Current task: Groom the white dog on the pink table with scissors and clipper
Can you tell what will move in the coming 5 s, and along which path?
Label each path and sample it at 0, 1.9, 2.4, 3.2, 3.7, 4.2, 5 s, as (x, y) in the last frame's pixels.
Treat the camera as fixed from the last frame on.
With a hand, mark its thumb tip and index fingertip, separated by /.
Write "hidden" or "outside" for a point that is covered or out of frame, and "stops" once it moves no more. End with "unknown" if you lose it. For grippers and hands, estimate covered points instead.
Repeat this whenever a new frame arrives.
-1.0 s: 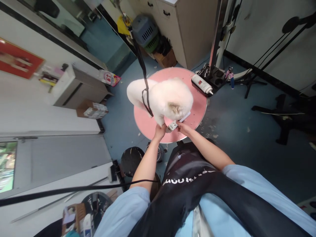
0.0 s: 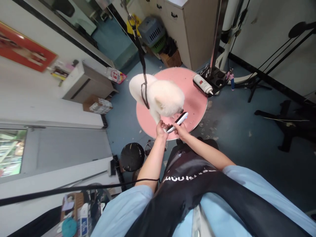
white dog: (157, 95) (149, 88) (145, 91) (148, 91) (149, 88) stops
black and white cordless clipper: (177, 122) (177, 120) (163, 130) (167, 128) (160, 145) (159, 140) (158, 132)
left hand: (163, 120)/(161, 123) (167, 115)/(165, 115) (168, 115)/(168, 117) (162, 117)/(167, 117) (163, 125)/(165, 122) (160, 125)/(160, 123) (160, 123)/(162, 121)
right hand: (171, 123)/(175, 124) (170, 118)/(173, 121) (156, 133)/(162, 130) (161, 127)/(164, 125) (154, 142)/(164, 139) unknown

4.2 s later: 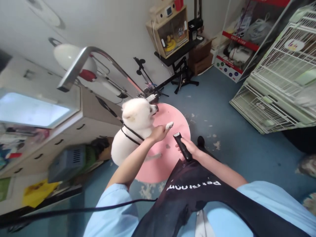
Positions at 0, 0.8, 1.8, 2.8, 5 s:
black and white cordless clipper: (185, 132) (178, 134) (175, 143) (173, 149) (197, 135)

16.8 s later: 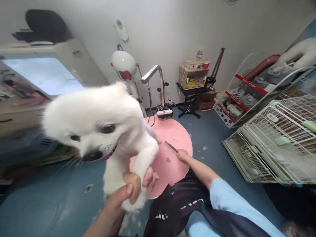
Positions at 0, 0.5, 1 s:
white dog: (118, 135) (153, 137) (152, 134)
metal grooming comb: (172, 147) (177, 153) (177, 153)
grooming scissors: hidden (181, 137) (175, 152)
left hand: (132, 190)/(131, 203) (159, 159)/(148, 175) (127, 137)/(150, 149)
right hand: (178, 152)/(178, 153) (182, 141)/(181, 142) (178, 152)/(178, 149)

